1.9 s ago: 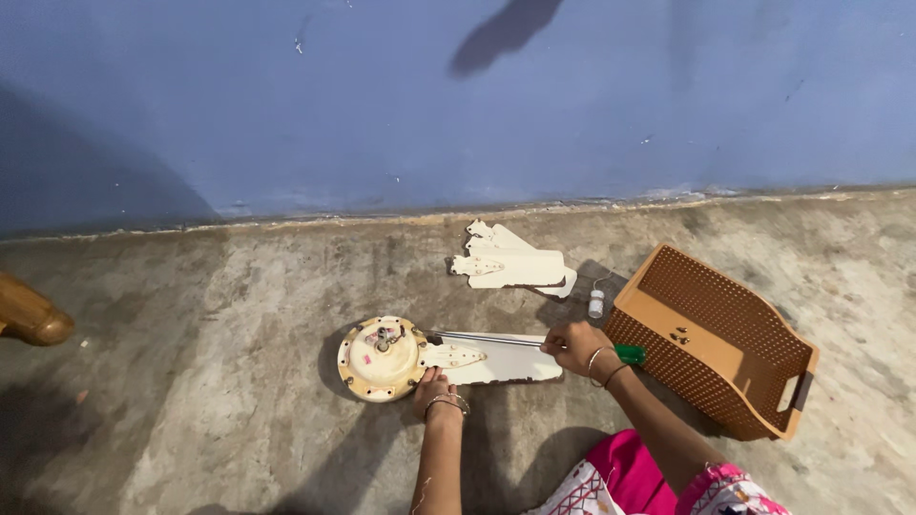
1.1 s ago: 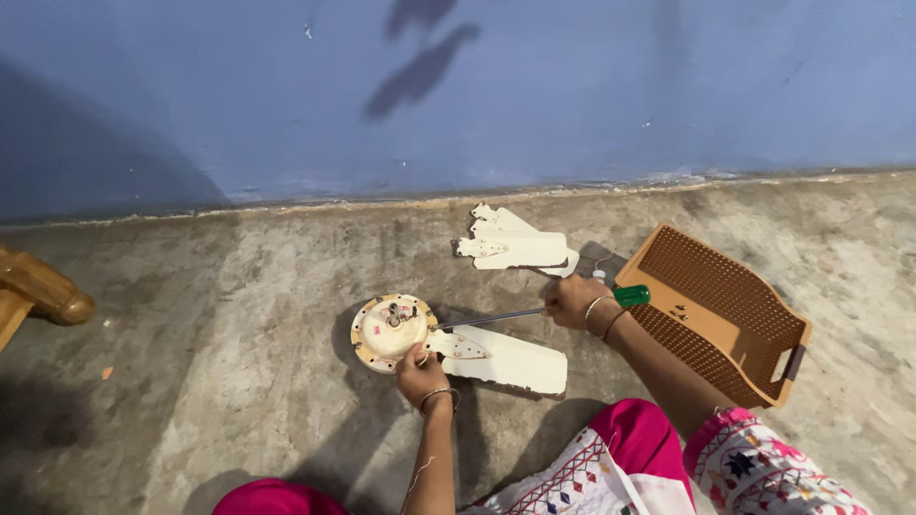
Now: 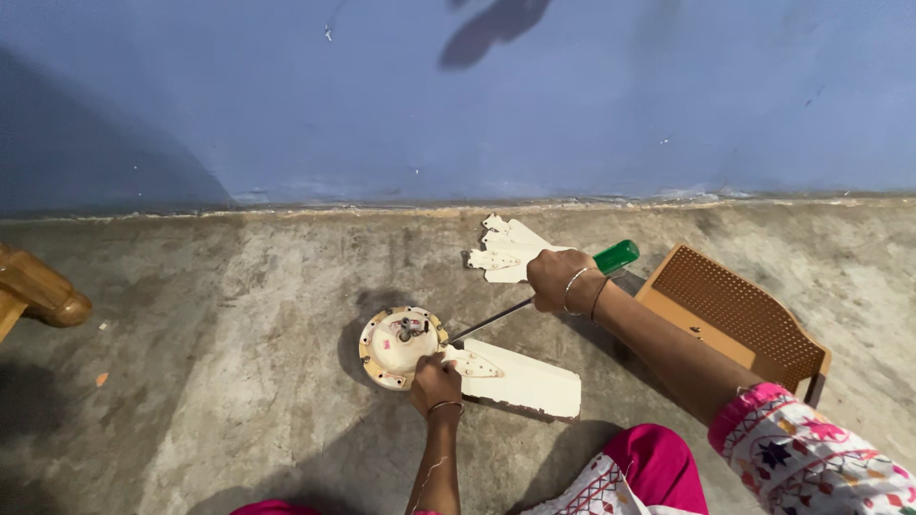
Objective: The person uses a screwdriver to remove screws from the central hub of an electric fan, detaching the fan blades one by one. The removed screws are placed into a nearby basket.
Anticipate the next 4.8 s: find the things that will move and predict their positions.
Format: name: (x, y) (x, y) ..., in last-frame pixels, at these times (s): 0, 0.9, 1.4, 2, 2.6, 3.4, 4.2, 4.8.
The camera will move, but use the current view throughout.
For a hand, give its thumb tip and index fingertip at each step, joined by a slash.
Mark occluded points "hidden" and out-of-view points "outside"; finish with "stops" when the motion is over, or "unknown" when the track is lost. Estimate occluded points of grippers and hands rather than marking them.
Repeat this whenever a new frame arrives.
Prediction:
green-handled screwdriver: (538, 299) (519, 283) (522, 276) (501, 276) (490, 275) (485, 268) (499, 264) (503, 267)
left hand: (451, 363)/(443, 357) (452, 368)/(446, 361) (464, 358)/(448, 343) (464, 361)/(447, 346) (466, 351)/(451, 337) (463, 313)/(469, 312) (459, 329)/(453, 291) (461, 363)/(406, 297)
right hand: (547, 293)/(550, 290) (525, 288)/(525, 279) (527, 290)/(521, 282) (502, 283)/(506, 282) (487, 291)/(492, 286) (476, 261)/(482, 254) (512, 190)/(500, 207) (538, 190)/(521, 212)

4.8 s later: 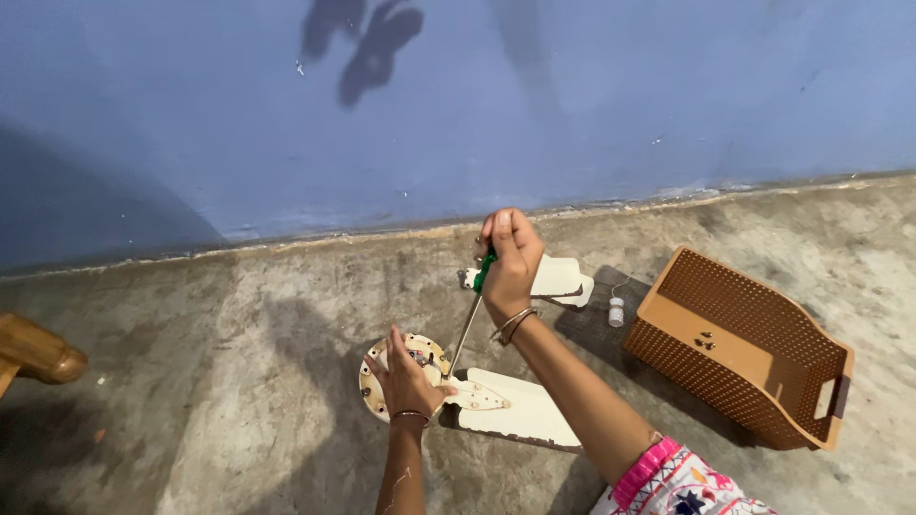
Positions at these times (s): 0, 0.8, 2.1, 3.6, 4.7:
green-handled screwdriver: (477, 296) (491, 293) (479, 287) (503, 284) (499, 287)
right hand: (506, 213)/(492, 237) (529, 186)/(541, 206) (502, 198)/(499, 194) (552, 203)/(552, 207) (550, 201)/(544, 196)

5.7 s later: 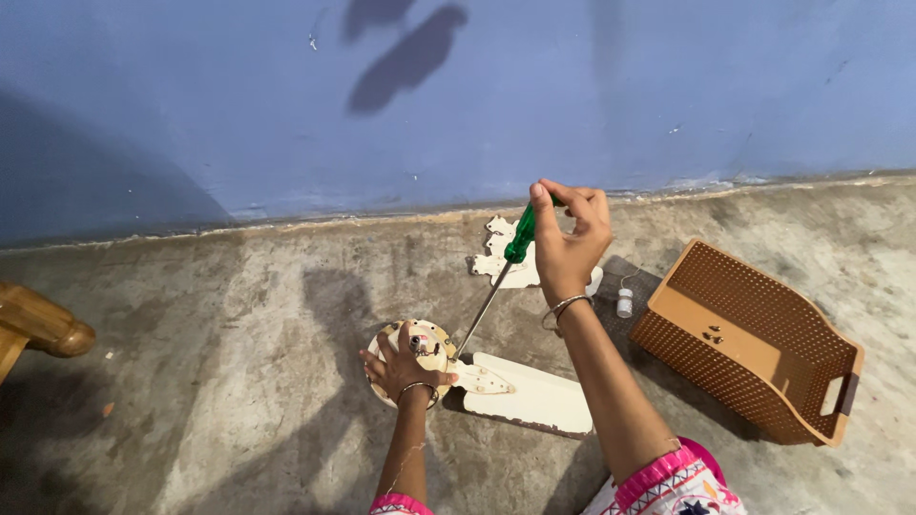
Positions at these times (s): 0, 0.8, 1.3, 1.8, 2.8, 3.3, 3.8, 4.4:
right hand: (536, 188)/(545, 181) (522, 195)/(517, 187) (514, 194)/(526, 184) (513, 193)/(520, 187) (502, 195)/(507, 183) (517, 197)/(512, 180) (501, 194)/(507, 189) (513, 196)/(502, 194)

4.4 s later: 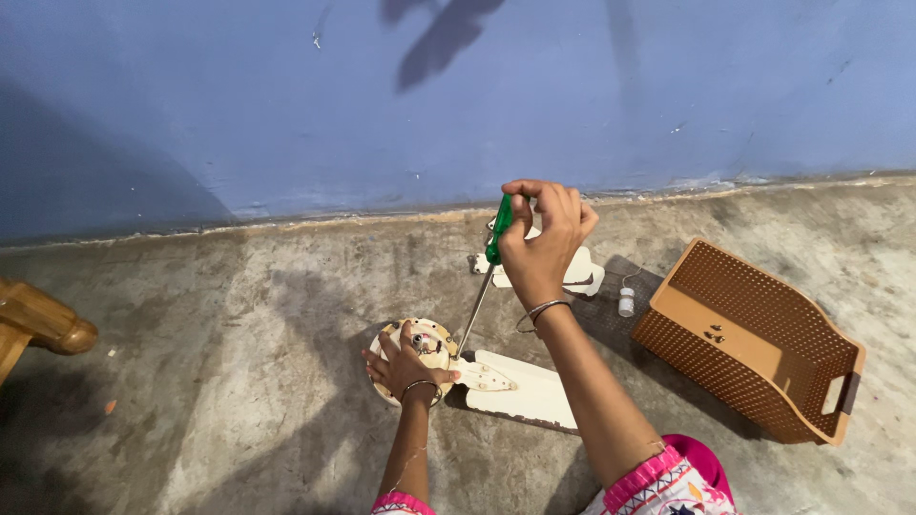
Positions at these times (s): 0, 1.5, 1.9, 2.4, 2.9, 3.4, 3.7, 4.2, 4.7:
right hand: (516, 195)/(505, 194) (504, 191)/(508, 183) (509, 195)/(499, 179) (488, 200)/(500, 186) (492, 194)/(500, 184) (501, 197)/(504, 183) (516, 199)/(509, 180) (490, 196)/(502, 179) (499, 192)/(503, 174)

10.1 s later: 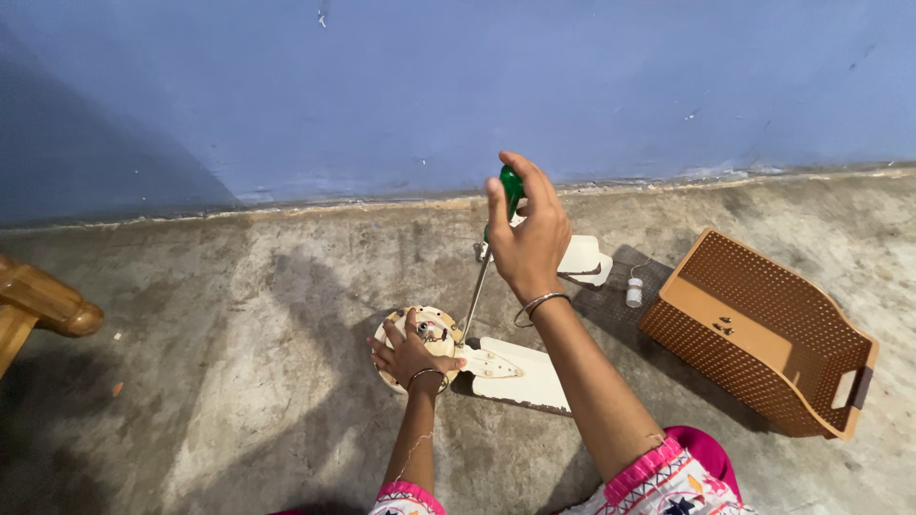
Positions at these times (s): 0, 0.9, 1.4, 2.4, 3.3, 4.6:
right hand: (494, 181)/(503, 157) (488, 179)/(488, 165) (464, 177)/(486, 174) (511, 179)/(508, 168) (497, 160)/(505, 177) (579, 143)/(535, 170)

